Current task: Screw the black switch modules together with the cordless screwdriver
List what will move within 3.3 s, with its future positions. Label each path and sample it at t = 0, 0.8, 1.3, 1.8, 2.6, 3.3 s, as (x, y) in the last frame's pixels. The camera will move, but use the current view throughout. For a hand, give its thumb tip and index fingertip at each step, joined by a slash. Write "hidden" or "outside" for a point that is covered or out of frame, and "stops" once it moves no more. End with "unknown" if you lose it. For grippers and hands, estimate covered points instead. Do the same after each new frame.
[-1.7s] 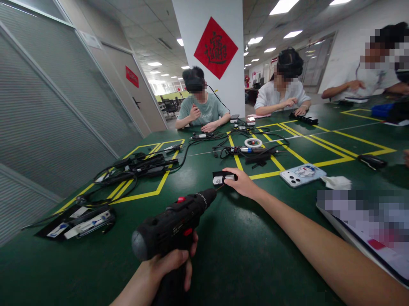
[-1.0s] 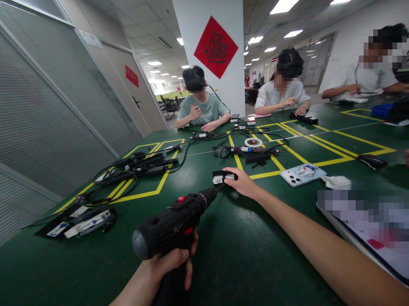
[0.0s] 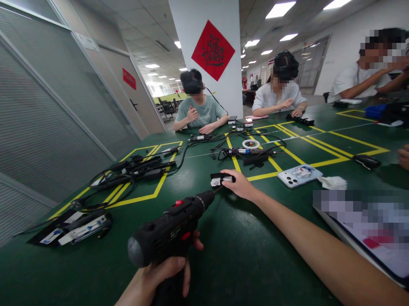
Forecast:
black and red cordless screwdriver: (168, 240) hidden hidden (242, 261) (235, 262) (235, 262)
black switch module with white labels: (221, 180) (221, 179) (222, 180) (220, 183) (224, 183) (214, 191)
right hand: (225, 182)/(220, 172) (224, 182)/(221, 172) (224, 184)/(220, 173) (224, 186)/(218, 175) (222, 185)/(218, 175) (217, 188)/(208, 181)

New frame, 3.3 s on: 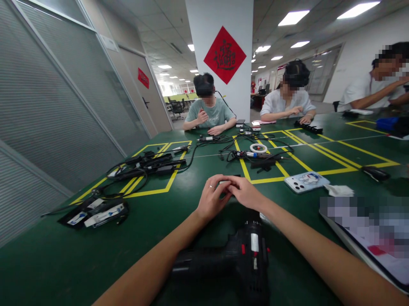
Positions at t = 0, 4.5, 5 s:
right hand: (228, 186)/(219, 179) (219, 205)/(221, 204) (223, 203)/(220, 203)

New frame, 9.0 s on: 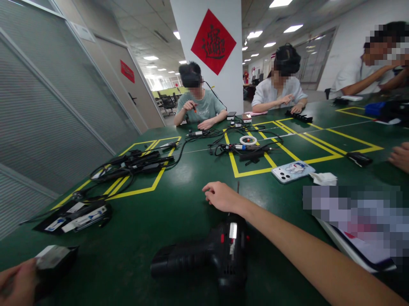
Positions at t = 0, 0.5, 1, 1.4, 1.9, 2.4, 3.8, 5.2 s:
black and red cordless screwdriver: (221, 250) (221, 250) (221, 250) (221, 250) (221, 250) (221, 250) (253, 233) (272, 206)
right hand: (207, 192)/(202, 192) (207, 193)/(201, 192) (206, 193)/(201, 192) (211, 183)/(204, 182) (211, 188)/(208, 186) (212, 185)/(209, 184) (244, 266)/(237, 218) (253, 223)/(258, 241)

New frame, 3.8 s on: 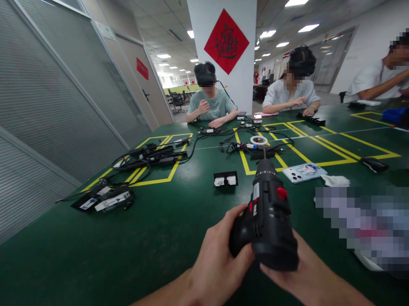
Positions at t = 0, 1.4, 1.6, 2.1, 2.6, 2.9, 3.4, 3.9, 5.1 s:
black and red cordless screwdriver: (267, 223) (286, 200) (285, 202) (280, 202) (277, 204) (273, 209) (275, 208) (276, 204) (277, 203)
left hand: (255, 248)/(250, 207) (226, 176)/(227, 174) (226, 177)/(227, 174) (226, 177)/(227, 175) (226, 179)/(227, 175) (227, 180)/(228, 171) (226, 178)/(226, 166) (226, 177)/(226, 167) (227, 178)/(228, 173)
right hand: (263, 246)/(255, 206) (270, 212)/(274, 228) (269, 215)/(277, 234) (266, 213)/(273, 231) (262, 211)/(265, 222) (257, 220)/(250, 211) (255, 209)/(255, 210) (260, 215)/(259, 217) (261, 215)/(266, 225)

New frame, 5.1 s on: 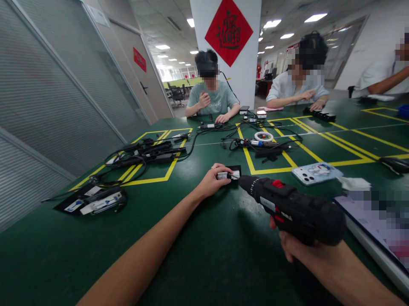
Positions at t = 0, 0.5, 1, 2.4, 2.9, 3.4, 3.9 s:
right hand: (280, 231)/(286, 245) (280, 234)/(283, 244) (277, 233)/(275, 233) (276, 232)/(273, 232) (277, 235)/(272, 232) (278, 232)/(276, 235) (277, 233)/(275, 234)

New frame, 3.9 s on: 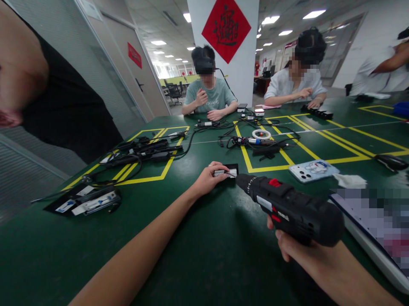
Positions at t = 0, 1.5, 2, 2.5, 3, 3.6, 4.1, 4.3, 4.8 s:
right hand: (273, 232)/(271, 234) (279, 231)/(274, 236) (275, 236)/(267, 231) (274, 232)/(269, 231) (276, 233)/(271, 233) (276, 229)/(270, 226) (274, 231)/(268, 225) (274, 230)/(267, 225) (276, 230)/(270, 229)

